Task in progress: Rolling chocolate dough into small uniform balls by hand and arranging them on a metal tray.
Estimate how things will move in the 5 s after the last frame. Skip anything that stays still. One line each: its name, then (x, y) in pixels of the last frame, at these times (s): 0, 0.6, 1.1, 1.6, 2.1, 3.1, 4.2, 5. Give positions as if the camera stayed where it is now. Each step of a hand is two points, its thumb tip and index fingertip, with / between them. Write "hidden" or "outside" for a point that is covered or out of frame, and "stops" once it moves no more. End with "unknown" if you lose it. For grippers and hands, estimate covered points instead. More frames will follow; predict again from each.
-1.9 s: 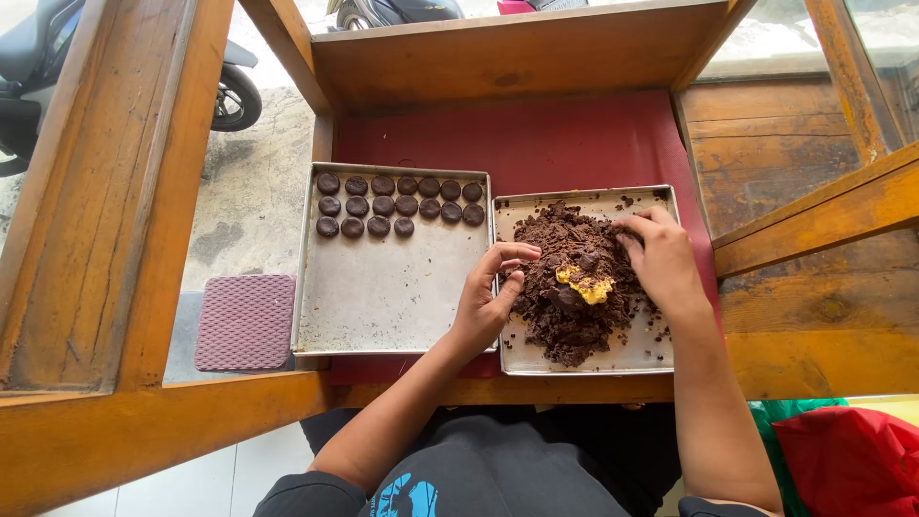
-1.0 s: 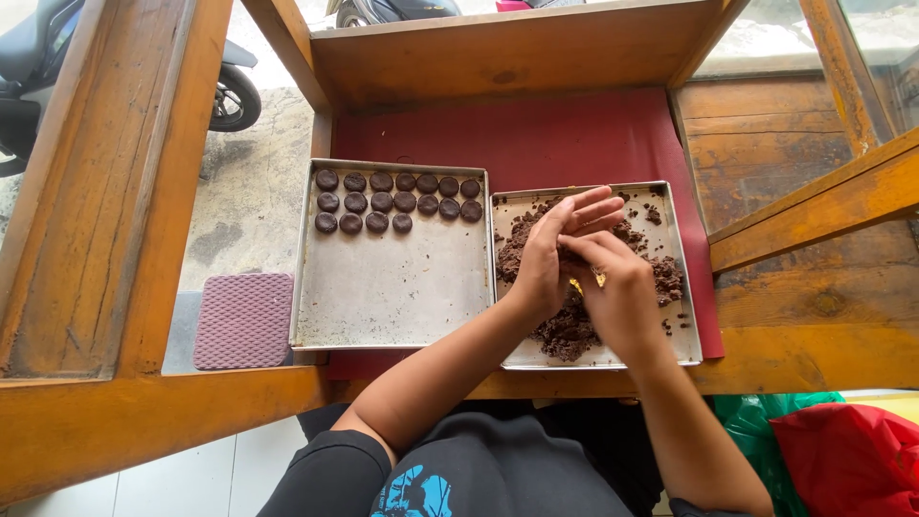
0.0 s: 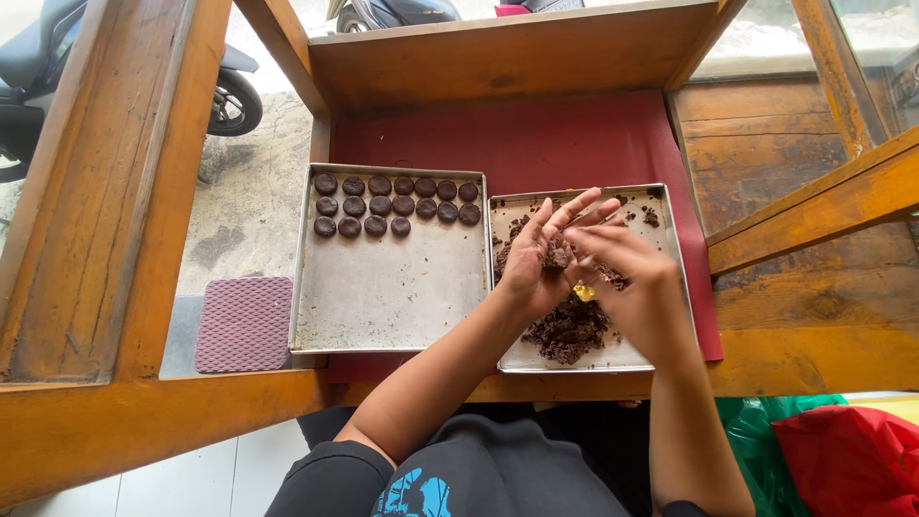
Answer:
small piece of chocolate dough: (557, 258) (560, 258) (563, 258) (609, 244) (623, 243) (562, 273) (553, 266) (535, 268)
left hand: (542, 199)/(595, 190) (537, 204)/(594, 187) (546, 203)/(589, 182) (585, 250)/(589, 181) (591, 252)/(602, 176) (572, 224)/(600, 190) (553, 204)/(606, 213) (535, 211)/(588, 193)
right hand: (570, 267)/(565, 228) (586, 253)/(580, 234) (566, 268)/(570, 243) (606, 250)/(618, 233) (614, 246)/(628, 231) (575, 278)/(580, 258) (563, 231)/(533, 175) (541, 275)/(529, 253)

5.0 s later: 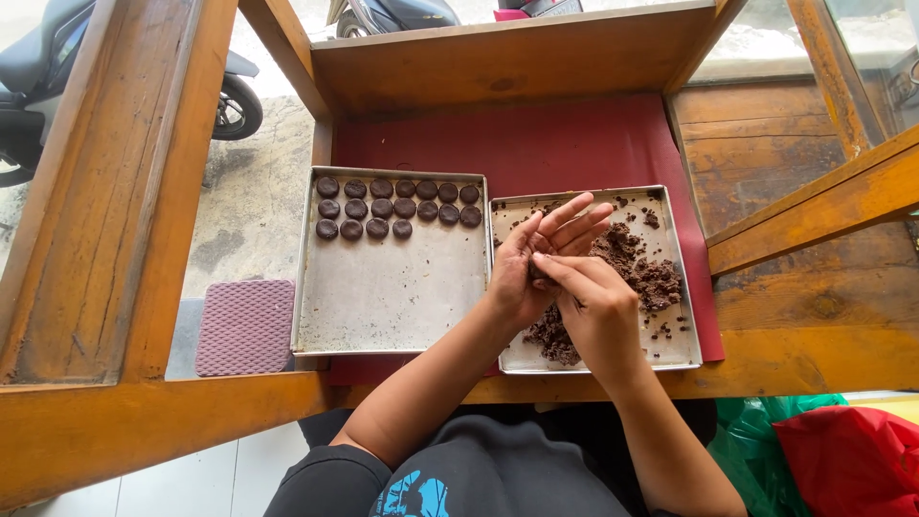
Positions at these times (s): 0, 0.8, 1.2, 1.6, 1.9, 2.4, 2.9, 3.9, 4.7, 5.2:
left hand: (537, 212)/(589, 194) (531, 214)/(595, 205) (537, 213)/(590, 196) (536, 215)/(594, 201) (541, 224)/(586, 214) (556, 219)/(593, 212) (573, 215)/(617, 181) (602, 241)/(595, 164) (578, 229)/(614, 167) (534, 170)/(610, 175)
right hand: (543, 276)/(531, 253) (547, 279)/(531, 261) (546, 286)/(530, 278) (551, 285)/(534, 279) (554, 287)/(540, 257) (529, 253)/(517, 186) (570, 201)/(615, 149) (469, 305)/(451, 169) (489, 329)/(458, 211) (505, 324)/(490, 187)

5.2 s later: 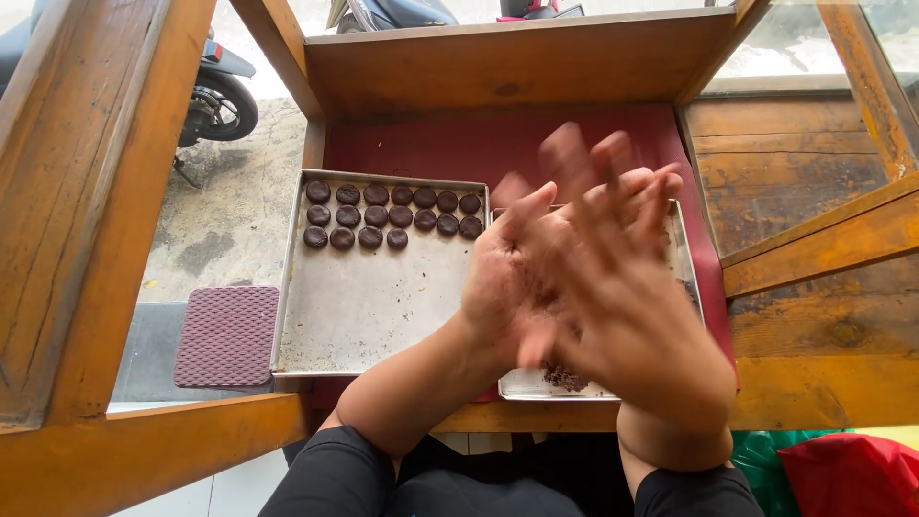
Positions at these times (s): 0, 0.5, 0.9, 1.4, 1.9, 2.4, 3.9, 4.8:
small piece of chocolate dough: hidden hidden hidden (554, 236) (546, 223) (536, 209) hidden (490, 242)
left hand: (549, 186)/(633, 195) (559, 193)/(597, 221) (564, 219)/(627, 164) (537, 169)/(611, 151) (522, 157)/(603, 142) (522, 158)/(610, 142) (507, 153)/(591, 132) (479, 138)/(564, 110)
right hand: (517, 366)/(503, 204) (508, 312)/(531, 157) (515, 369)/(489, 207) (550, 305)/(548, 182) (522, 349)/(488, 254) (536, 282)/(526, 192) (543, 325)/(515, 232) (541, 315)/(494, 244)

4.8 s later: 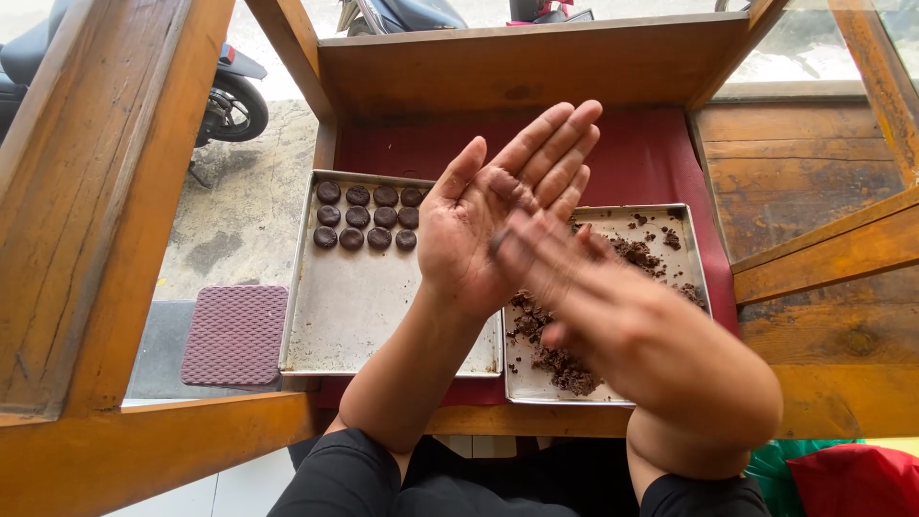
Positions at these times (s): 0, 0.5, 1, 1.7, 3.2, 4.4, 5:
small piece of chocolate dough: (500, 244) hidden hidden (530, 202) hidden hidden (542, 184)
left hand: (490, 141)/(574, 114) (512, 155)/(598, 136) (500, 146)/(585, 122) (502, 148)/(589, 124) (510, 153)/(598, 133) (506, 156)/(592, 133) (505, 156)/(590, 131)
right hand: (551, 318)/(505, 246) (538, 302)/(513, 218) (550, 308)/(509, 237) (553, 292)/(534, 203) (532, 323)/(498, 243) (550, 286)/(535, 199) (559, 288)/(535, 203)

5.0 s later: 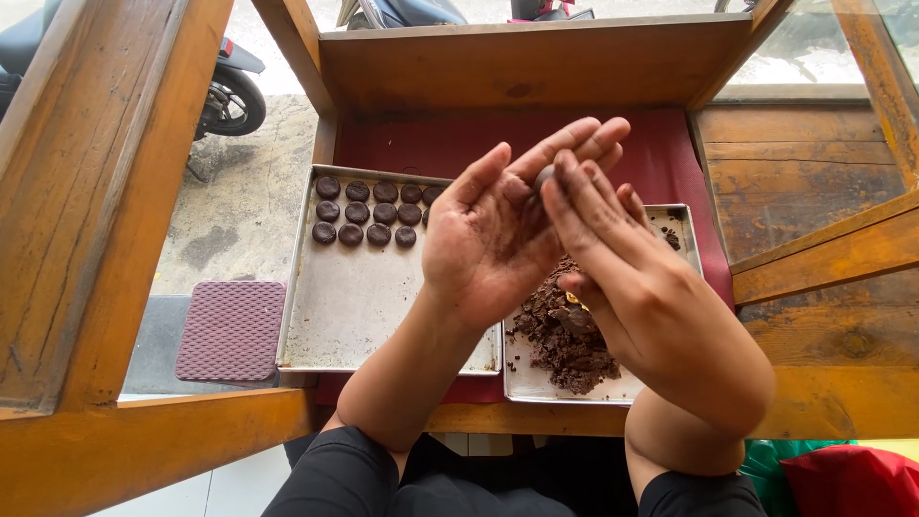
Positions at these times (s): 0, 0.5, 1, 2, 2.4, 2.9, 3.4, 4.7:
small piece of chocolate dough: (546, 181) (534, 198) (532, 206) (530, 205) (532, 208) (524, 211) (515, 214) (507, 235)
left hand: (509, 151)/(594, 127) (512, 150)/(596, 127) (504, 147)/(589, 121) (498, 144)/(589, 120) (508, 149)/(601, 128) (510, 149)/(602, 129) (486, 140)/(576, 112) (506, 148)/(595, 127)
right hand: (561, 286)/(539, 199) (535, 314)/(506, 229) (557, 282)/(534, 198) (559, 287)/(539, 200) (548, 286)/(535, 198) (531, 320)/(496, 241) (550, 307)/(523, 224) (521, 339)/(488, 253)

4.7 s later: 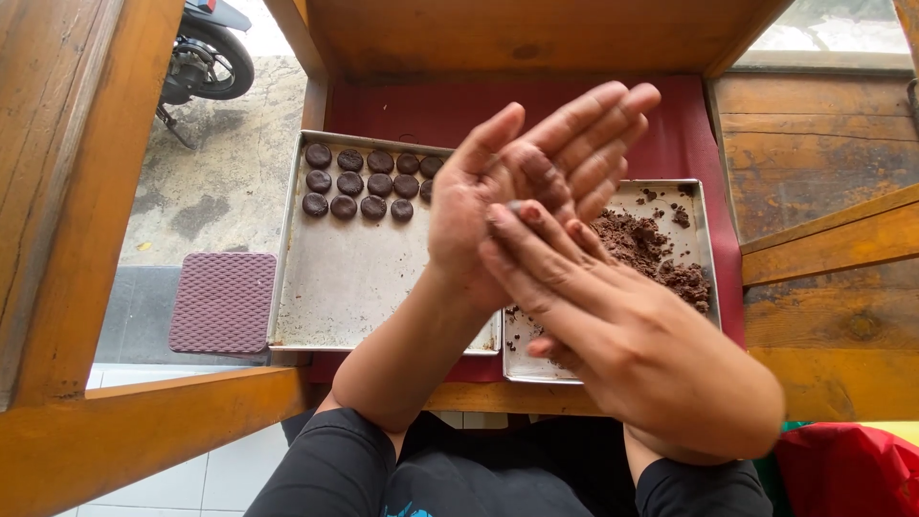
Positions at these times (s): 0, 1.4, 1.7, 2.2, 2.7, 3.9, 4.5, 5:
small piece of chocolate dough: (515, 211) hidden hidden (523, 208) (545, 171) (532, 190) stops
left hand: (518, 111)/(617, 89) (529, 120)/(634, 105) (530, 121)/(634, 104) (529, 121)/(621, 98) stops
right hand: (528, 325)/(496, 231) (531, 309)/(498, 225) (551, 274)/(538, 179) (544, 319)/(505, 231) (568, 277)/(546, 185) (552, 309)/(521, 218) (545, 318)/(519, 222) (542, 307)/(523, 211)

